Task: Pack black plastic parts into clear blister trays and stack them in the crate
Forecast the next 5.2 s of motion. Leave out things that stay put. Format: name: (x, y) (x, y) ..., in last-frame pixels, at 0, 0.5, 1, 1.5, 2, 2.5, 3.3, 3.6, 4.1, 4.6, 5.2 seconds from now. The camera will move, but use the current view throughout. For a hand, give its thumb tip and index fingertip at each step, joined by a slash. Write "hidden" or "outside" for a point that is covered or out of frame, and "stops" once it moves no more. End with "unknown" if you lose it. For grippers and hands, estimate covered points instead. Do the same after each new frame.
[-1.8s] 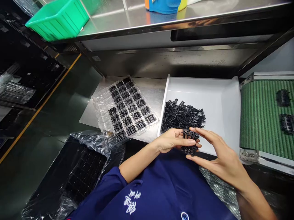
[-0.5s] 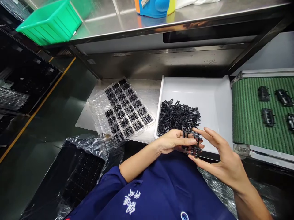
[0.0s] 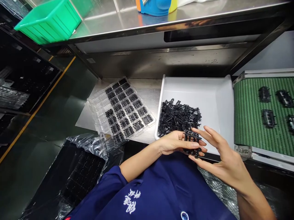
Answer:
first stack of black plastic parts: (192, 143) (193, 141) (194, 139) (193, 137) (196, 133) (217, 135) (205, 130) (195, 123) (172, 123) (176, 132) (198, 133)
black plastic part: (291, 124) (291, 124) (291, 124) (291, 124) (287, 118) (245, 142) hidden hidden hidden hidden hidden
black plastic part: (265, 94) (265, 94) (265, 94) (265, 94) (265, 94) (265, 94) (265, 94) (249, 90) (174, 115) (177, 132) hidden
left hand: (201, 146)/(205, 145) (202, 142)/(206, 142) (203, 141)/(206, 141) (204, 143)/(206, 140) (206, 133)/(205, 133) (232, 139)/(230, 140) (212, 129)/(215, 129) (202, 119)/(204, 118) (175, 122)/(179, 122) (179, 132)/(184, 130) (211, 135)/(210, 131)
right hand: (194, 152)/(205, 125) (195, 150)/(206, 122) (197, 148)/(211, 121) (194, 147)/(208, 119) (263, 119)/(265, 119) (248, 146)/(234, 145) (218, 117)/(215, 112) (247, 94)/(246, 93) (174, 136)/(177, 125) (180, 143)/(187, 120) (249, 116)/(254, 117)

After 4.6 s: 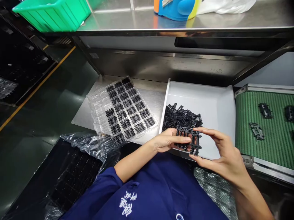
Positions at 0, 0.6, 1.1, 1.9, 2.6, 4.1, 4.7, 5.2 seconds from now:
first stack of black plastic parts: (187, 139) (209, 142) (196, 135) (171, 139) (170, 138) (104, 109) (109, 109) (107, 105)
black plastic part: (256, 131) (256, 131) (210, 138) hidden hidden hidden hidden hidden
left hand: (193, 141)/(194, 138) (224, 145)/(220, 141) (208, 135)/(206, 130) (175, 138)/(181, 133) (175, 139)/(180, 132) (101, 112)/(99, 110) (106, 109)/(105, 106) (101, 104)/(96, 102)
right hand: (191, 152)/(201, 129) (256, 128)/(258, 129) (214, 145)/(212, 137) (187, 143)/(178, 137) (182, 151)/(181, 136) (106, 110)/(105, 106) (106, 113)/(106, 107) (180, 104)/(186, 100)

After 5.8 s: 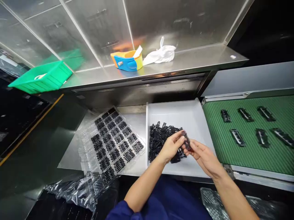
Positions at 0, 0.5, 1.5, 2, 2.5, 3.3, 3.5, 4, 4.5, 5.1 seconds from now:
second stack of black plastic parts: (186, 141) (180, 139) (165, 156) (170, 163) (144, 169) (180, 165) (192, 162) (169, 163) (154, 166) (175, 161)
black plastic part: (225, 116) (221, 112) (168, 155) hidden hidden hidden hidden hidden hidden hidden
black plastic part: (237, 137) (237, 137) (237, 137) (193, 151) (147, 166) hidden hidden hidden hidden hidden
black plastic part: hidden hidden hidden hidden hidden (244, 140) (247, 138) (178, 175) (149, 167) hidden
left hand: (187, 138)/(187, 134) (181, 132)/(185, 130) (166, 156)/(173, 153) (175, 158)/(180, 158) (139, 172)/(147, 168) (185, 167)/(187, 163) (198, 161)/(198, 159) (174, 168)/(175, 164) (157, 165)/(164, 164) (179, 161)/(186, 159)
right hand: (188, 141)/(180, 142) (215, 115)/(216, 114) (167, 167)/(164, 143) unknown

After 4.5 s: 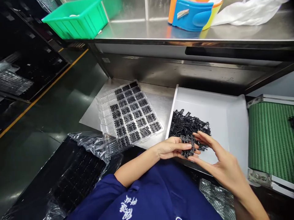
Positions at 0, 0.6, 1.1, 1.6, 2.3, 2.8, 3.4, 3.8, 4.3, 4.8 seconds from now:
second stack of black plastic parts: (187, 146) (218, 149) (203, 138) (173, 137) (227, 150) (282, 181) (247, 163) (202, 157) (190, 153) (219, 149)
black plastic part: outside outside outside (218, 117) hidden hidden hidden hidden hidden hidden
black plastic part: outside outside outside outside outside outside outside (213, 154) hidden hidden
left hand: (193, 147)/(198, 148) (230, 151)/(228, 151) (211, 134)/(210, 132) (180, 134)/(180, 134) (243, 152)/(229, 144) outside/(290, 180) (267, 170)/(258, 162) (212, 164)/(213, 160) (197, 156)/(203, 155) (233, 152)/(230, 148)
right hand: (192, 155)/(199, 131) (259, 127)/(260, 123) (242, 129)/(240, 128) (214, 114)/(218, 113) (234, 162)/(229, 151) (278, 194)/(292, 165) outside (216, 159)/(213, 152) (190, 164)/(198, 144) outside

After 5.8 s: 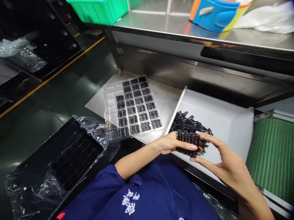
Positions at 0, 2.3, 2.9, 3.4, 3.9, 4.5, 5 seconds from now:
second stack of black plastic parts: (188, 144) (119, 90) stops
third stack of black plastic parts: hidden hidden outside (220, 146) (182, 144) (230, 163) (280, 179)
black plastic part: hidden outside outside (217, 162) hidden hidden hidden
left hand: (200, 151)/(203, 143) (170, 121)/(168, 116) outside (227, 143)/(233, 147) (190, 140)/(189, 144) (238, 157)/(247, 160) outside
right hand: (195, 158)/(199, 135) (262, 123)/(263, 119) outside (245, 173)/(233, 168) (189, 143)/(190, 132) (217, 167)/(251, 157) outside

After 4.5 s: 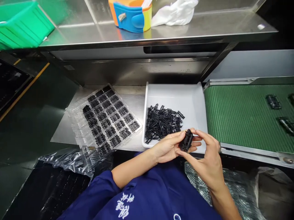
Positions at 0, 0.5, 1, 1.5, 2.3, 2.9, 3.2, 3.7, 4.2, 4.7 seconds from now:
third stack of black plastic parts: (187, 141) (220, 136) (189, 130) (168, 138) (206, 133) (168, 151) (168, 141) (199, 141) (194, 126) (159, 130)
black plastic part: (273, 101) (272, 99) (193, 131) hidden hidden hidden hidden hidden hidden hidden
black plastic part: (287, 125) hidden hidden hidden (243, 148) (165, 149) hidden hidden hidden hidden
black plastic part: hidden hidden hidden hidden outside outside outside outside (243, 100) (160, 131)
left hand: (188, 134)/(197, 132) (226, 133)/(228, 133) (193, 130)/(191, 125) (169, 141)/(177, 136) (219, 142)/(214, 136) (171, 154)/(174, 154) (172, 143)/(176, 141) (211, 142)/(211, 143) (207, 124)/(204, 122) (166, 131)/(170, 130)
right hand: (180, 148)/(196, 129) (267, 102)/(272, 106) (198, 137)/(193, 125) (169, 150)/(171, 125) (241, 142)/(234, 143) (174, 147)/(171, 131) (171, 150)/(177, 121) (208, 140)/(209, 116) (243, 98)/(239, 95) (170, 139)/(167, 120)

